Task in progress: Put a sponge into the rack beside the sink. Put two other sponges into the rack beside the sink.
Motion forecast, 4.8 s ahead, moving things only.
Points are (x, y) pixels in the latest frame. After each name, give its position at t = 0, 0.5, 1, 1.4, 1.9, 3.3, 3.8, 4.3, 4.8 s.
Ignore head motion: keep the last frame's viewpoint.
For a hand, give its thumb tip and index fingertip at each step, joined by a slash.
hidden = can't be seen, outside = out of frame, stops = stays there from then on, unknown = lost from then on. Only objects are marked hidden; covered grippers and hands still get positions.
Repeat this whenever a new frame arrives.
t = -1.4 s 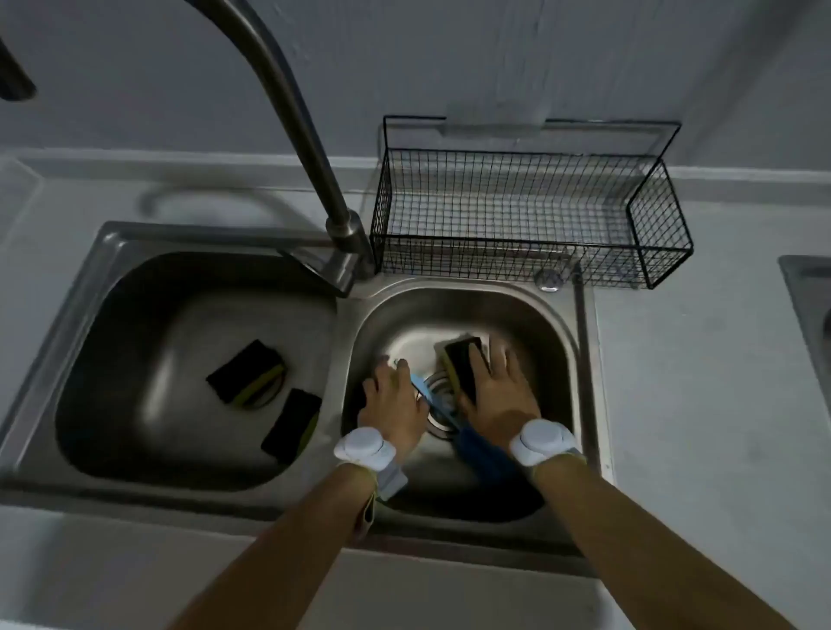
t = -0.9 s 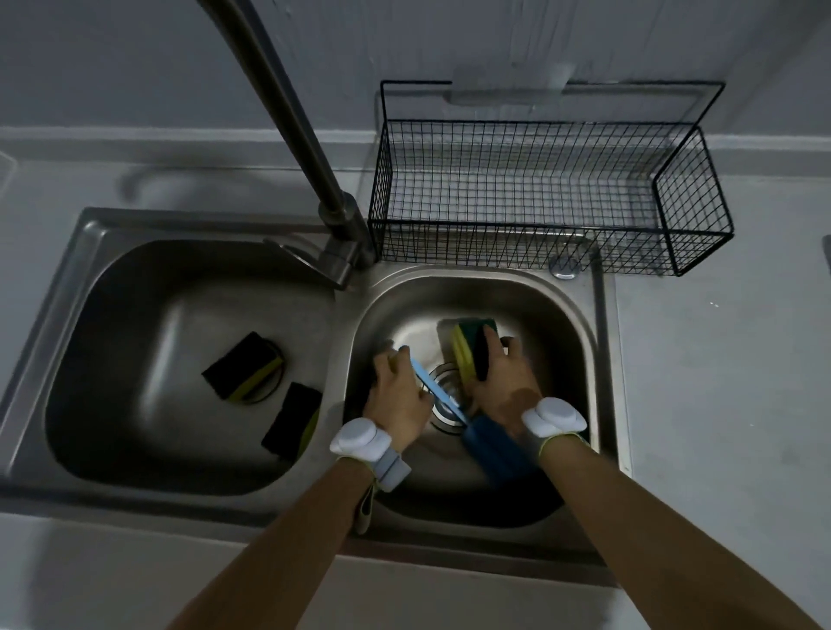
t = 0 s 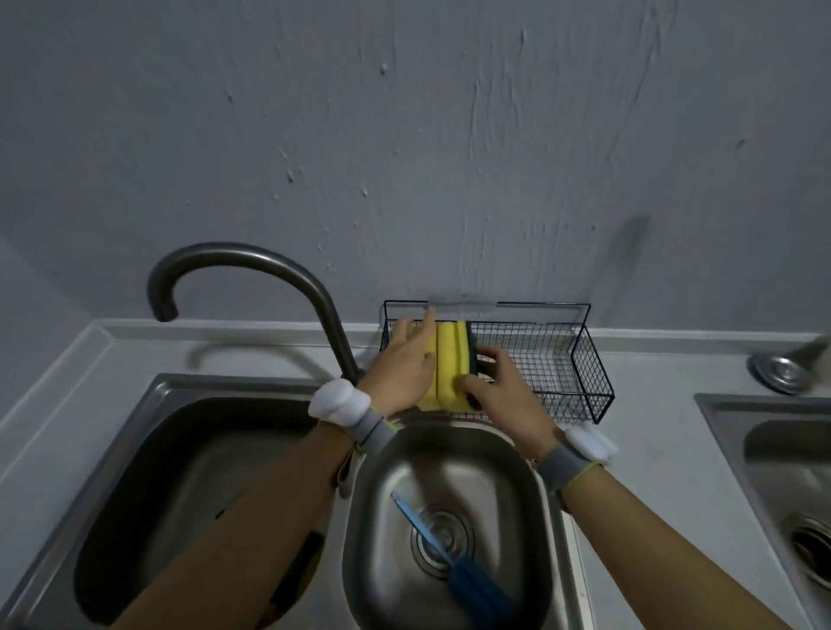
yellow and green sponge: (430, 366) (416, 353) (405, 336) (400, 334) (397, 352) stops
yellow and green sponge: (454, 365) (435, 356) (424, 355) stops
yellow and green sponge: (249, 510) (249, 510) (249, 510) (249, 510) (249, 510) (250, 481) (302, 486) (446, 413) (459, 353)
yellow and green sponge: (299, 572) (299, 572) hidden hidden hidden (270, 517) (333, 486) (485, 415) (487, 348)
left hand: (432, 351)/(431, 307) (421, 344)/(409, 334) (399, 364)/(398, 365) (408, 360)/(404, 359) (379, 456)/(378, 435) (248, 494)/(231, 486) (287, 485)/(275, 478) (443, 412)/(430, 420) (457, 338)/(446, 350)
right hand: (455, 382)/(470, 351) (430, 353)/(435, 360) (425, 352)/(427, 358) (429, 352)/(429, 358) (400, 450)/(395, 422) (263, 537)/(281, 494) (336, 476)/(335, 479) (491, 405)/(487, 408) (488, 339)/(484, 352)

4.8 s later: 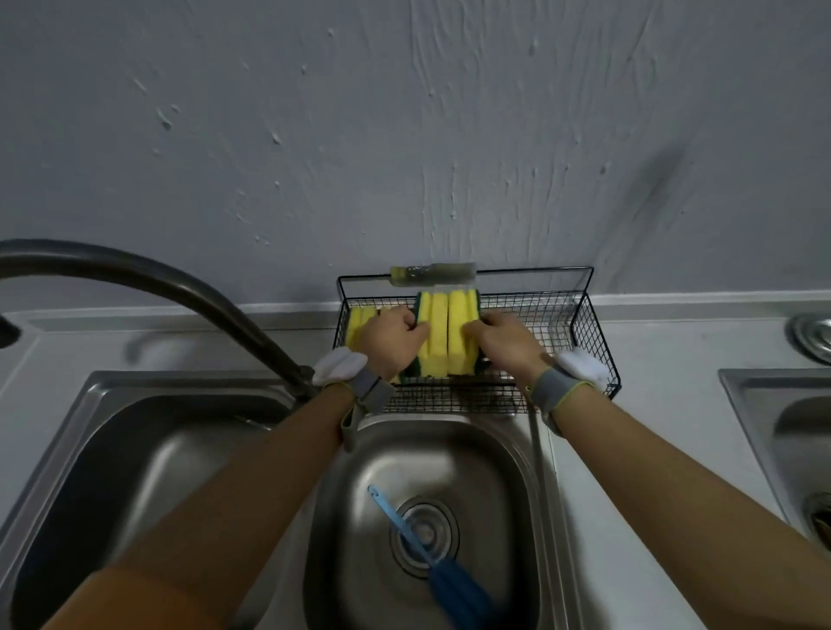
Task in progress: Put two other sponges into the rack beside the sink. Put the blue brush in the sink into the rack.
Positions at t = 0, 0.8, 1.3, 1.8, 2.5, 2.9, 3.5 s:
yellow and green sponge: (464, 333) (447, 341) stops
blue brush: (439, 572) (439, 572) (439, 572) (436, 575) (465, 446) (477, 363) (488, 387)
left hand: (426, 320)/(414, 334) (408, 342)/(407, 334) (435, 467)/(444, 450) (382, 562)/(403, 541) (405, 456)/(409, 444) (420, 366)/(421, 360) (445, 376)/(443, 368)
right hand: (463, 321)/(461, 335) (447, 334)/(457, 352) (500, 442)/(491, 433) (452, 612)/(466, 565) (503, 474)/(498, 426) (514, 365)/(503, 332) (509, 377)/(494, 366)

